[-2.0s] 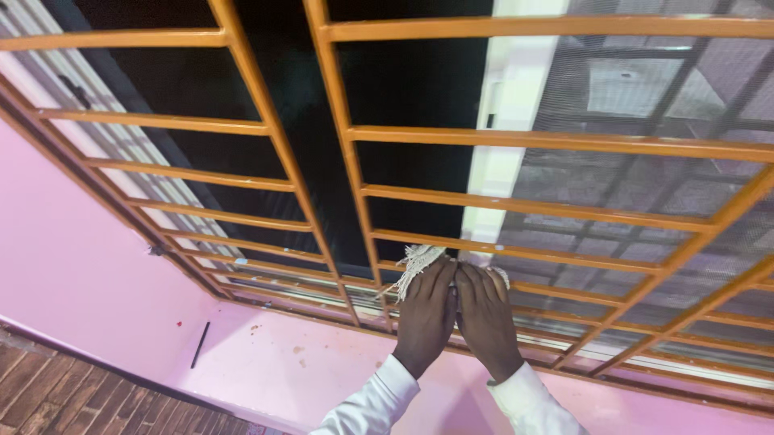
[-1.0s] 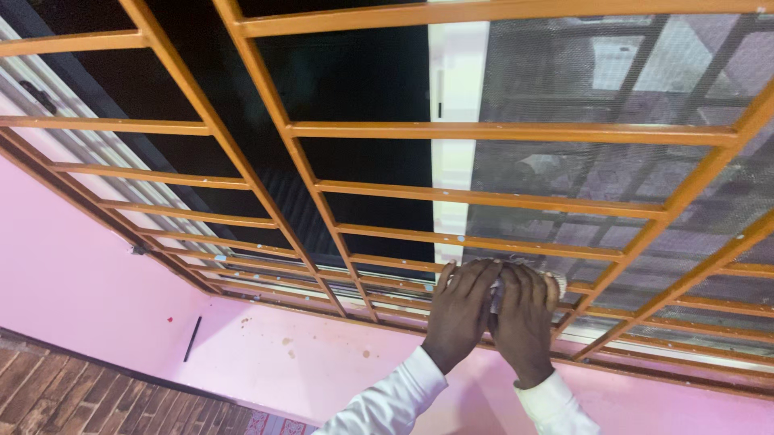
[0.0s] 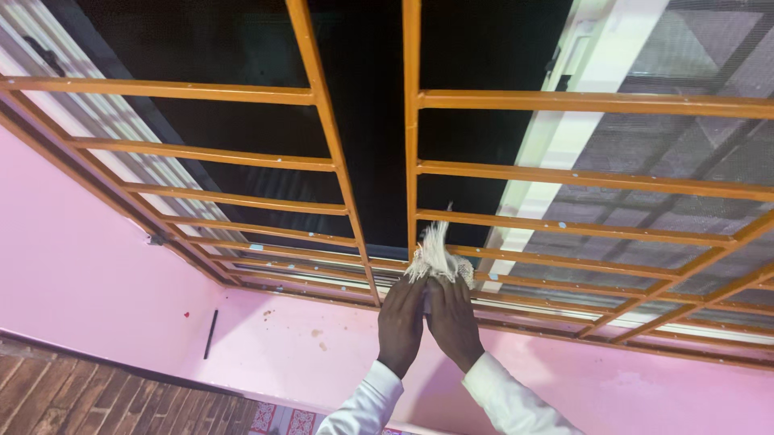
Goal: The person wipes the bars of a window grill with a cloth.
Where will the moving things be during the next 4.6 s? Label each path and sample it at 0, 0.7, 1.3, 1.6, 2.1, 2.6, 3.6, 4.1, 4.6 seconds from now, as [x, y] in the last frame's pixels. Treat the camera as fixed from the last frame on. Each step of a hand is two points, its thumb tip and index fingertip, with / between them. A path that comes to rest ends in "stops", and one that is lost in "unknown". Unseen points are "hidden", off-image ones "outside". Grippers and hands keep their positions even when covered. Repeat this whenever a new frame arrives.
white frayed cloth: [437, 261] [550, 280] [596, 281] [536, 280] [447, 272] [441, 288] [584, 307] [521, 292] [440, 283]
left hand: [416, 304]/[422, 279] [534, 316]/[538, 287] [580, 312]/[584, 277] [527, 310]/[531, 274] [432, 300]/[433, 274] [425, 318]/[428, 292] [578, 334]/[582, 308] [507, 313]/[511, 289] [431, 306]/[432, 282]
right hand: [429, 306]/[432, 276] [540, 315]/[546, 281] [574, 310]/[594, 283] [519, 303]/[536, 274] [430, 297]/[438, 276] [438, 310]/[435, 285] [572, 339]/[584, 316] [510, 311]/[522, 295] [439, 303]/[444, 280]

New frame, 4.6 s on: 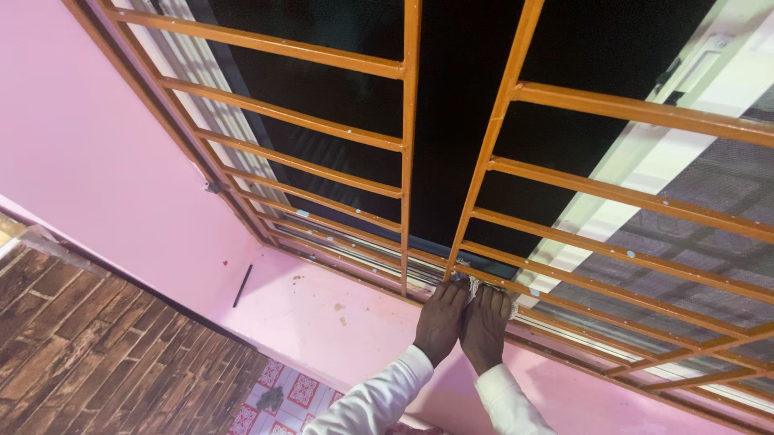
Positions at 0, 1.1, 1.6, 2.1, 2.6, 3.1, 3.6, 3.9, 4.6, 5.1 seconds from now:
white frayed cloth: [473, 286] [480, 326] [550, 345] [489, 313] [437, 302] [444, 308] [474, 219] [470, 237] [543, 259] [644, 304]
left hand: [460, 307]/[466, 284] [492, 348]/[495, 343] [561, 371]/[565, 367] [497, 338]/[504, 332] [430, 312]/[431, 302] [439, 303]/[442, 290] [457, 218]/[460, 203] [434, 261]/[441, 246] [533, 261]/[537, 244] [697, 319]/[694, 295]
right hand: [467, 306]/[477, 284] [526, 352]/[529, 323] [579, 375]/[595, 342] [507, 341]/[521, 306] [442, 322]/[452, 289] [445, 318]/[448, 291] [461, 226]/[478, 201] [450, 273]/[446, 245] [541, 272]/[549, 243] [681, 336]/[696, 305]

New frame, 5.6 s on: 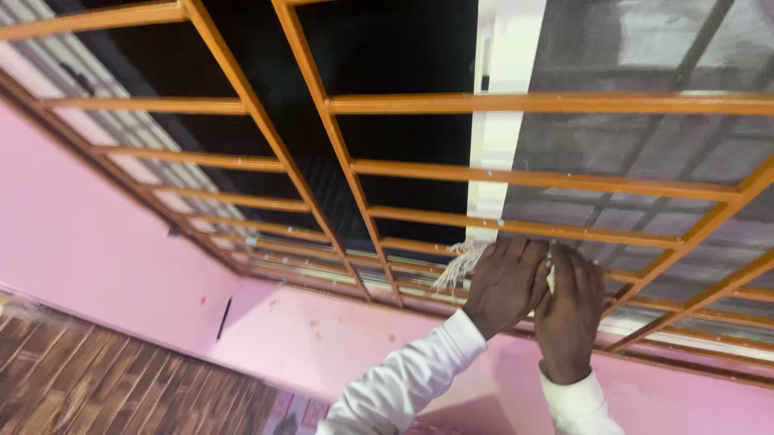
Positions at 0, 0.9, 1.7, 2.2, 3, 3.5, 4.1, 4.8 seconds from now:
white frayed cloth: [502, 260] [398, 249] [467, 259] [554, 276] [506, 258] [432, 247] [406, 231] [535, 241]
left hand: [547, 268]/[542, 250] [425, 251]/[428, 235] [513, 275]/[504, 251] [630, 293]/[627, 273] [543, 279]/[556, 253] [453, 260]/[462, 236] [445, 228]/[442, 204] [619, 242]/[600, 235]
right hand: [548, 275]/[554, 247] [435, 265]/[438, 232] [513, 285]/[517, 248] [619, 319]/[638, 275] [532, 298]/[548, 264] [448, 275]/[457, 249] [460, 240]/[450, 213] [625, 265]/[623, 241]

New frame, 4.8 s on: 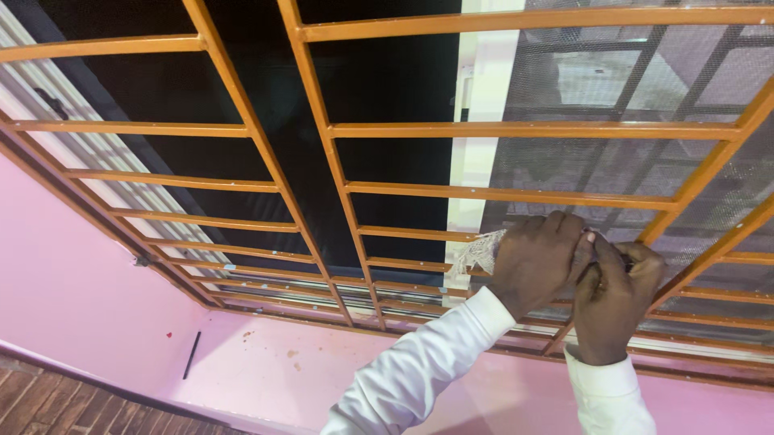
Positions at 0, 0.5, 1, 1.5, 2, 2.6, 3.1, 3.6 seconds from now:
white frayed cloth: [514, 248] [535, 238] [435, 228] [375, 207] [373, 240] [383, 264] [394, 270] [387, 284]
left hand: [590, 240]/[573, 236] [589, 251]/[582, 223] [461, 243]/[458, 216] [371, 221]/[358, 201] [368, 248]/[374, 231] [376, 275]/[371, 254] [382, 281]/[377, 256] [383, 298]/[377, 274]
right hand: [597, 264]/[593, 242] [593, 273]/[593, 240] [475, 261]/[473, 228] [406, 238]/[386, 216] [389, 259]/[371, 241] [394, 289]/[383, 266] [400, 299]/[388, 274] [402, 316]/[392, 287]

